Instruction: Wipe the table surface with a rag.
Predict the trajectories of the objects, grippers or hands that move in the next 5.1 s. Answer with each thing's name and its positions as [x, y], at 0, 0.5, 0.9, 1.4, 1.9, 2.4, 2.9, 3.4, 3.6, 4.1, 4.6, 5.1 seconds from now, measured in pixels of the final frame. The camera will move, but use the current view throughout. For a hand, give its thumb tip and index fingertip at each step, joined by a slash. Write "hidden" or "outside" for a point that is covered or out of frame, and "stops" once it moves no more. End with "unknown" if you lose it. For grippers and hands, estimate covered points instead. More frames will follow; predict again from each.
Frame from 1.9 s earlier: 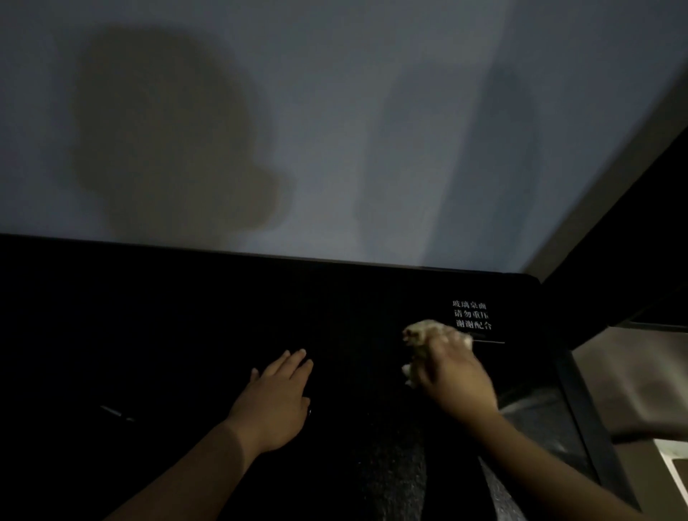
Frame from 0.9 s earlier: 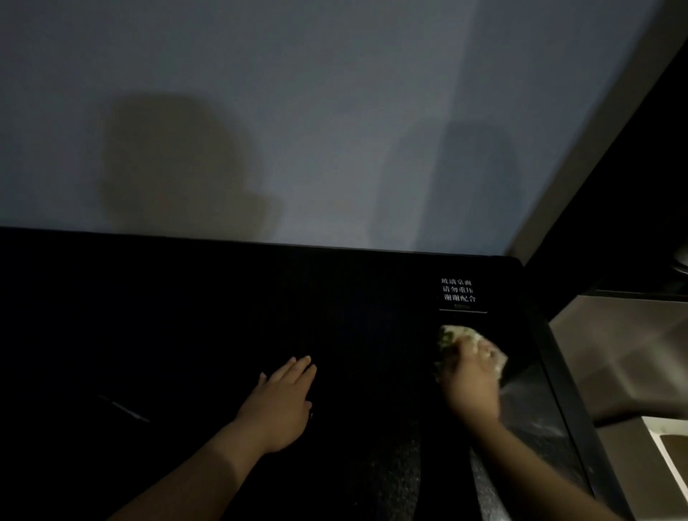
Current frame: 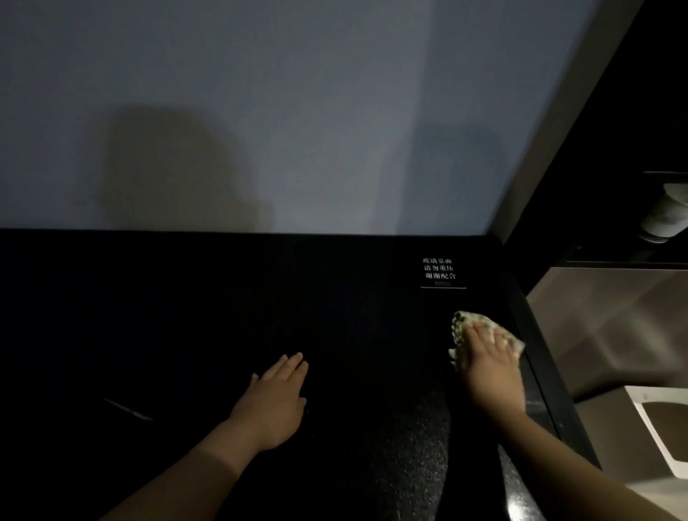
patterned cream rag: [484, 337] [457, 351] [429, 382] [381, 423] [379, 464] [371, 513] outside outside outside outside outside [352, 508]
left hand: [305, 391]/[307, 354] [308, 401]/[304, 355] [269, 491]/[269, 386] [234, 515]/[255, 401] outside/[250, 415] outside/[248, 450] outside/[239, 493] outside/[175, 520] outside outside outside outside/[131, 500]
right hand: [460, 343]/[471, 316] [430, 360]/[439, 333] [399, 386]/[409, 351] [339, 427]/[358, 389] [337, 489]/[351, 435] outside/[345, 482] outside outside outside outside outside [303, 520]/[335, 471]

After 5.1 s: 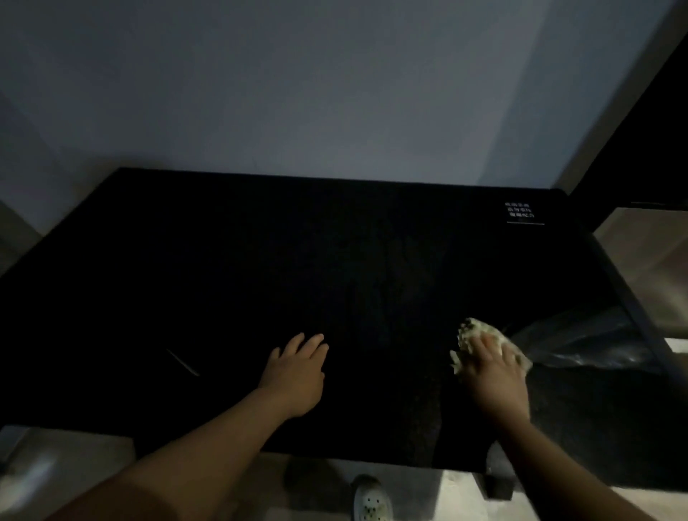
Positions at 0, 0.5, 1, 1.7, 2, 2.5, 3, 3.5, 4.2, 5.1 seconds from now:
patterned cream rag: [488, 346] [479, 311] [465, 298] [407, 312] [401, 287] [367, 290] [374, 266] [389, 243] [412, 222] [382, 211]
left hand: [324, 367]/[327, 337] [339, 335]/[335, 315] [342, 329]/[338, 298] [338, 323]/[340, 293] [339, 310]/[339, 300] [322, 281]/[332, 274] [330, 272]/[337, 257] [344, 251]/[337, 238] [362, 249]/[347, 226] [359, 222]/[352, 206]
right hand: [453, 353]/[467, 330] [451, 316]/[461, 294] [433, 306]/[444, 283] [393, 327]/[391, 305] [380, 294]/[379, 268] [354, 318]/[346, 304] [358, 277]/[352, 256] [385, 253]/[375, 237] [395, 229]/[396, 211] [368, 222]/[368, 206]

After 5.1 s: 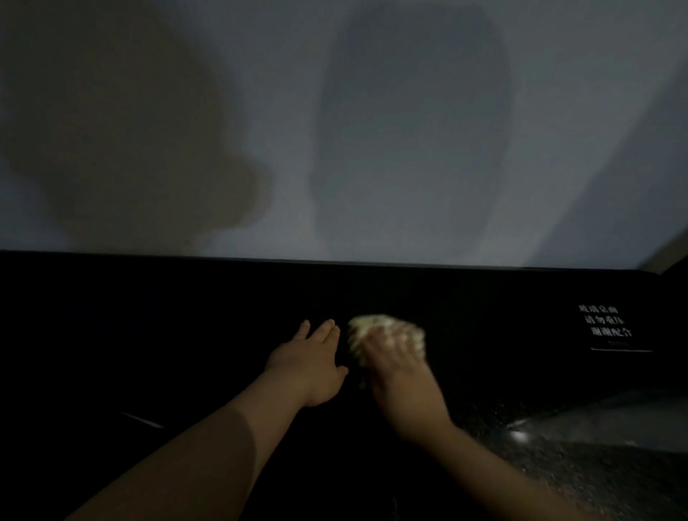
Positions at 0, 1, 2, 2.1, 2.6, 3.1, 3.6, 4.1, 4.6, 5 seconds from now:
patterned cream rag: [387, 339] [365, 302] [296, 291] [346, 276] [370, 278] [406, 318] [447, 346] [415, 370] [349, 405] [400, 428]
left hand: [349, 363]/[338, 320] [336, 355]/[332, 309] [267, 328]/[275, 296] [266, 329]/[271, 295] [256, 326]/[266, 293] [248, 349]/[260, 315] [232, 373]/[250, 331] [237, 399]/[250, 354] [233, 419]/[246, 370] [232, 460]/[250, 407]
right hand: [365, 366]/[364, 326] [350, 316]/[346, 284] [274, 308]/[278, 271] [322, 295]/[329, 260] [340, 295]/[348, 266] [372, 322]/[393, 305] [414, 352]/[436, 327] [375, 378]/[399, 345] [307, 419]/[333, 377] [365, 431]/[388, 386]

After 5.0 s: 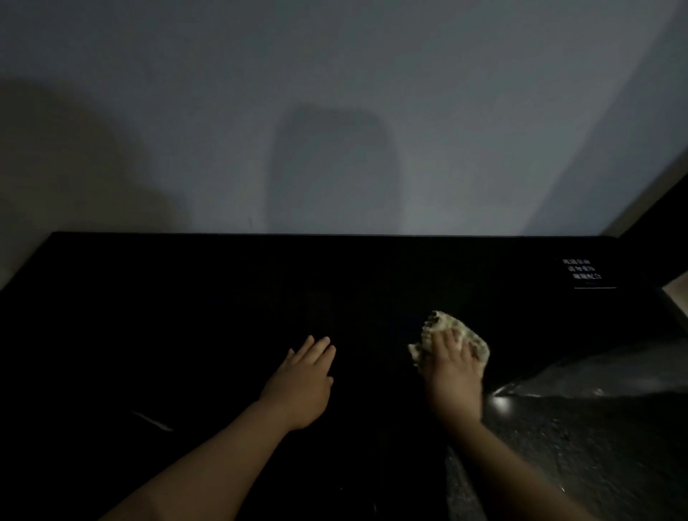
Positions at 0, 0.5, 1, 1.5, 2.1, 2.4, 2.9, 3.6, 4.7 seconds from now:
patterned cream rag: [450, 342] [452, 393] [439, 444] [420, 491] [431, 513] outside outside outside outside
left hand: [331, 370]/[333, 337] [337, 430]/[331, 382] [340, 503]/[325, 443] [340, 520]/[332, 451] outside/[335, 470] outside/[326, 519] outside outside outside
right hand: [424, 347]/[437, 316] [416, 427]/[424, 388] [413, 478]/[404, 430] outside/[379, 459] outside/[402, 490] outside outside outside outside

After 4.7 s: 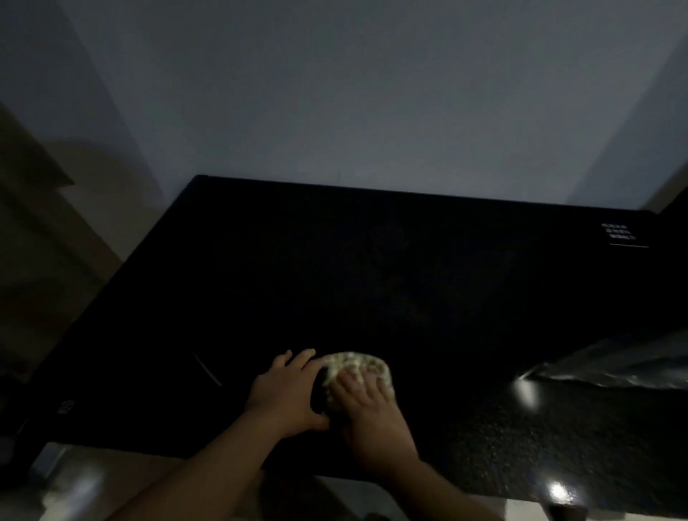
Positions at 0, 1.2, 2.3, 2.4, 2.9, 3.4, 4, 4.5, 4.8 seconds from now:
patterned cream rag: [357, 380] [437, 345] [363, 308] [322, 327] [331, 332] [350, 339] [407, 313] [371, 284] [449, 251]
left hand: [338, 419]/[326, 349] [323, 393]/[306, 323] [306, 353]/[303, 294] [305, 354]/[301, 294] [299, 361]/[292, 298] [307, 337]/[296, 301] [312, 331]/[307, 304] [327, 274]/[326, 260] [331, 266]/[330, 251]
right hand: [338, 413]/[332, 364] [407, 350]/[420, 329] [334, 321]/[340, 296] [297, 348]/[298, 352] [317, 354]/[313, 340] [334, 359]/[331, 327] [379, 320]/[384, 315] [351, 303]/[356, 289] [420, 254]/[436, 243]

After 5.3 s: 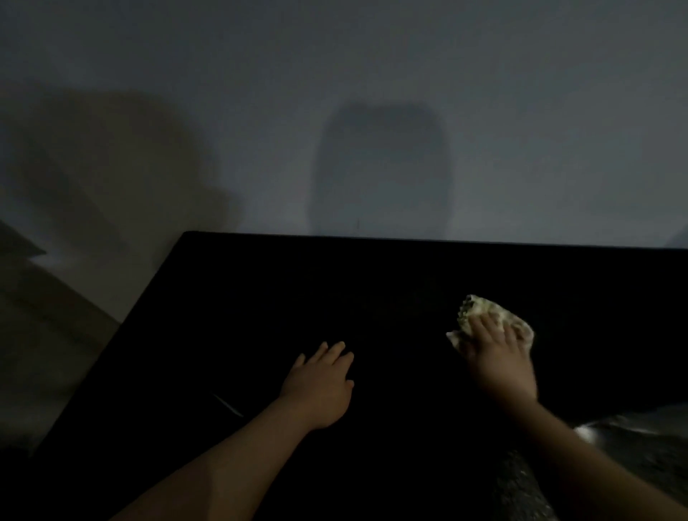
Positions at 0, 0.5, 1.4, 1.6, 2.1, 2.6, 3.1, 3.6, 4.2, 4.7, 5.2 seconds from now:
patterned cream rag: [492, 324] [527, 350] [393, 313] [459, 270] [455, 254] [466, 248] [463, 251] [446, 274] [348, 326] [286, 357] [263, 341]
left hand: [351, 375]/[352, 345] [360, 375]/[359, 344] [361, 310]/[360, 293] [348, 305]/[342, 279] [331, 301]/[329, 280] [329, 292]/[331, 276] [325, 294]/[327, 277] [319, 309]/[321, 292] [248, 362]/[240, 328] [193, 377]/[194, 341] [184, 342]/[186, 311]
right hand: [460, 332]/[473, 307] [496, 361]/[505, 331] [378, 345]/[378, 318] [434, 290]/[436, 259] [427, 260]/[438, 244] [437, 249]/[456, 236] [435, 257]/[447, 240] [419, 281]/[430, 261] [321, 353]/[332, 322] [261, 395]/[271, 362] [234, 354]/[252, 353]

